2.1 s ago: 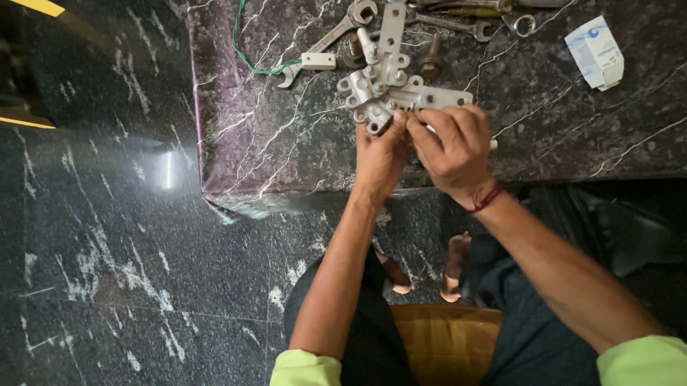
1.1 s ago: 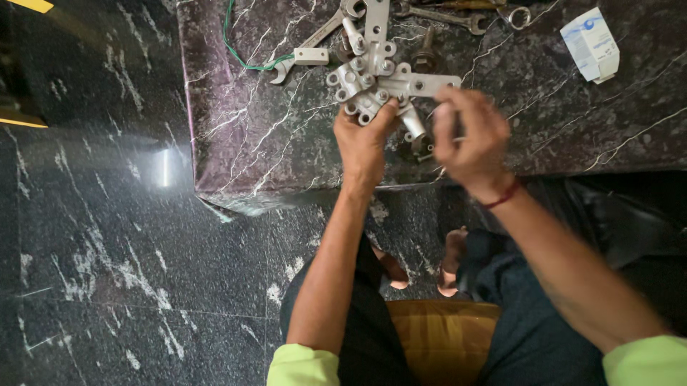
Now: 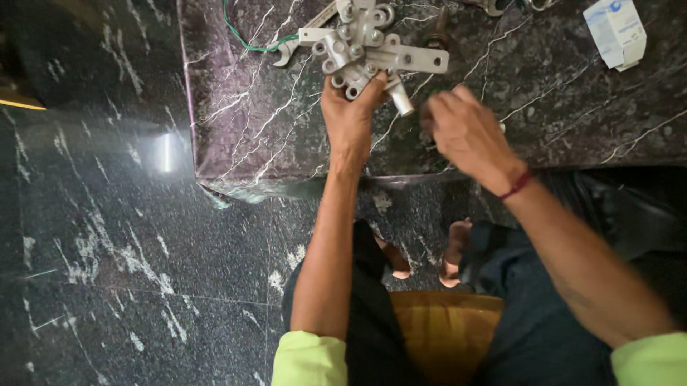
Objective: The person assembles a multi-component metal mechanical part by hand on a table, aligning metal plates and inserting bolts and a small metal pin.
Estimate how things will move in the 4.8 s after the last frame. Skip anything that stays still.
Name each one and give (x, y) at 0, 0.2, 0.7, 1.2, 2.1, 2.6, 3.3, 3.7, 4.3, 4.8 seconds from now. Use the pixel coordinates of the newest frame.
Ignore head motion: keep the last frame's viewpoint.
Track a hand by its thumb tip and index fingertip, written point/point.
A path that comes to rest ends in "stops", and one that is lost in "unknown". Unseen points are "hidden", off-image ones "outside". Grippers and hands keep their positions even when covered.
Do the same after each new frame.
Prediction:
silver metal clamp assembly: (363, 51) (376, 54) (412, 63) (411, 64) (412, 63) (412, 59) (371, 47) (392, 55) (413, 62) (416, 64)
small steel nut: hidden hidden hidden hidden hidden hidden (433, 132) (446, 105) (437, 91) (436, 94)
left hand: (379, 75)/(362, 63) (393, 79)/(377, 65) (425, 93)/(409, 74) (425, 95)/(409, 76) (426, 97)/(410, 77) (426, 95)/(409, 75) (384, 77)/(364, 63) (408, 88)/(391, 66) (425, 96)/(408, 70) (425, 101)/(408, 66)
right hand: (428, 120)/(432, 113) (449, 93)/(447, 85) (448, 88)/(445, 78) (449, 88)/(444, 77) (443, 98)/(442, 81) (436, 101)/(439, 86) (440, 134)/(441, 131) (450, 114)/(450, 100) (446, 98)/(443, 83) (445, 100)/(441, 87)

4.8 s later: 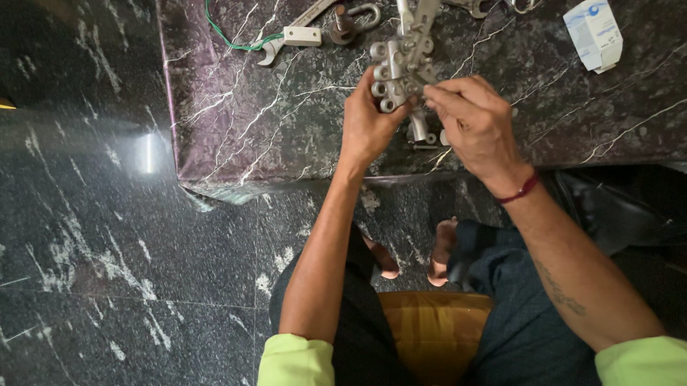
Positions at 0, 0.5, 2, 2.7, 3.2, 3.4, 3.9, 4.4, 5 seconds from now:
right hand: (432, 102)/(428, 89) (425, 102)/(436, 91) (421, 116)/(441, 89) (440, 104)/(447, 93) (432, 106)/(444, 89) (422, 128)/(452, 114) (465, 86)/(453, 92) (454, 92)/(438, 91) (432, 101)/(438, 94)

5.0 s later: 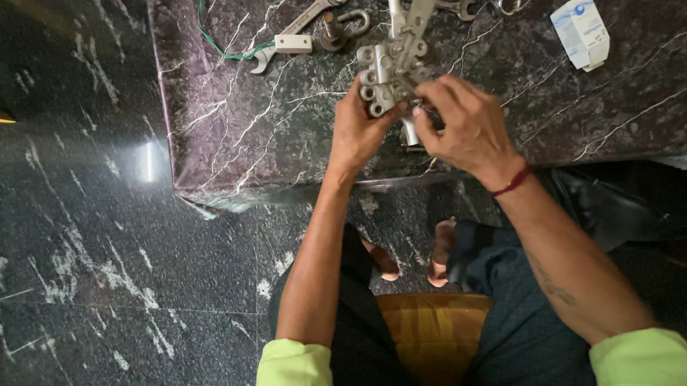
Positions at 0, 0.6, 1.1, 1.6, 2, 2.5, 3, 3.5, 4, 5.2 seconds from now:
silver metal clamp assembly: (393, 69) (396, 71) (397, 73) (403, 70) (402, 72) (412, 69) (399, 65) (407, 61) (426, 77) (446, 84)
left hand: (406, 109)/(391, 79) (406, 109)/(390, 81) (400, 115)/(389, 85) (401, 111)/(385, 70) (394, 108)/(385, 71) (390, 114)/(391, 73) (404, 105)/(387, 75) (393, 110)/(388, 76) (397, 120)/(408, 76) (406, 120)/(419, 90)
right hand: (421, 104)/(427, 97) (419, 102)/(429, 102) (418, 111)/(422, 100) (413, 100)/(422, 100) (418, 109)/(428, 101) (432, 97)/(426, 94) (424, 107)/(431, 95) (431, 95)/(420, 86) (433, 100)/(431, 106) (453, 88)/(448, 99)

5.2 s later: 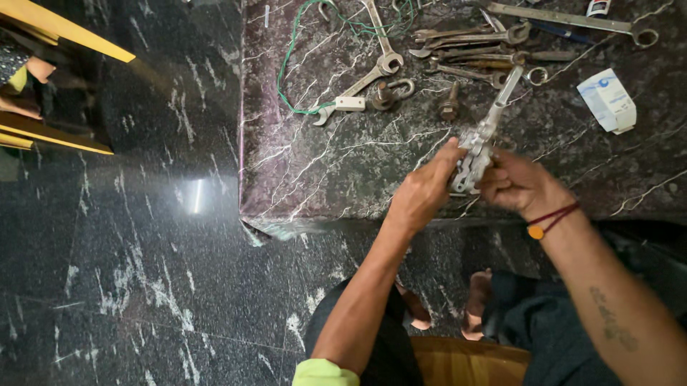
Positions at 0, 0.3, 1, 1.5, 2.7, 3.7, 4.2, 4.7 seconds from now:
silver metal clamp assembly: (479, 145) (471, 148) (457, 119) (453, 132) (442, 114) (421, 120) (416, 125) (424, 130)
left hand: (443, 172)/(456, 148) (446, 177)/(450, 142) (455, 160)/(445, 135) (409, 141)/(406, 130) (417, 145)/(414, 131) (414, 135)/(411, 125) (409, 132)/(406, 124) (419, 135)/(416, 128)
right hand: (484, 149)/(480, 158) (478, 151)/(472, 157) (469, 157)/(474, 134) (480, 159)/(472, 134) (479, 128)/(491, 85) (499, 49)/(499, 45) unknown

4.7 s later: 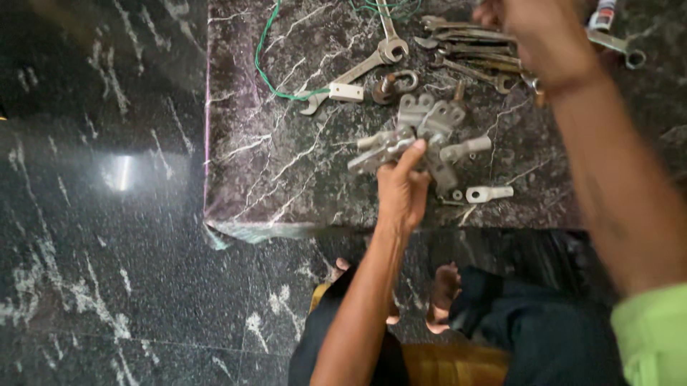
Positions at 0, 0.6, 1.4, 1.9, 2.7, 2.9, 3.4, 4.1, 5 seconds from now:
silver metal clamp assembly: (423, 139) (373, 150) (426, 167) (435, 172) (417, 160) (407, 153) (399, 139) (409, 135) (402, 132)
small steel U-bolt: hidden (549, 127) (505, 118) (486, 118) (508, 127) (499, 130) (479, 143) hidden (519, 149)
left hand: (418, 146)/(413, 135) (372, 152)/(351, 127) (424, 170)/(402, 139) (431, 173)/(414, 147) (397, 166)/(393, 138) (382, 168)/(385, 134) (406, 161)/(399, 138) (417, 157)/(413, 142) (412, 151)/(410, 135)

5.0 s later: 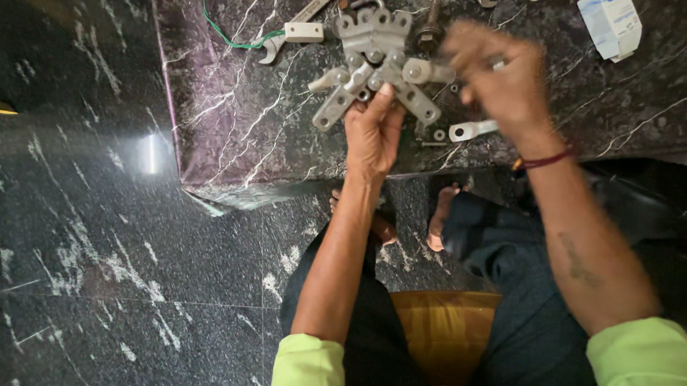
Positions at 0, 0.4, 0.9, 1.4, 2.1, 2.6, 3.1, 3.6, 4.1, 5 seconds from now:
silver metal clamp assembly: (375, 66) (374, 65) (409, 69) (407, 79) (411, 82) (398, 73) (416, 110) (415, 113) (413, 115) (417, 112)
left hand: (387, 87)/(385, 70) (387, 88)/(385, 81) (408, 96)/(401, 71) (416, 109)/(412, 79) (416, 113)/(414, 84) (351, 81)/(387, 70) (385, 83)/(419, 83) (391, 82)/(426, 91) (391, 79)/(425, 93) (397, 76)/(428, 85)
right hand: (445, 64)/(450, 45) (424, 79)/(427, 68) (452, 73)/(449, 70) (433, 98)/(428, 101) (437, 108)/(432, 100) (447, 92)/(447, 82) (422, 85)/(406, 80) (421, 90)/(417, 81) (426, 82)/(419, 65) (432, 73)/(422, 71)

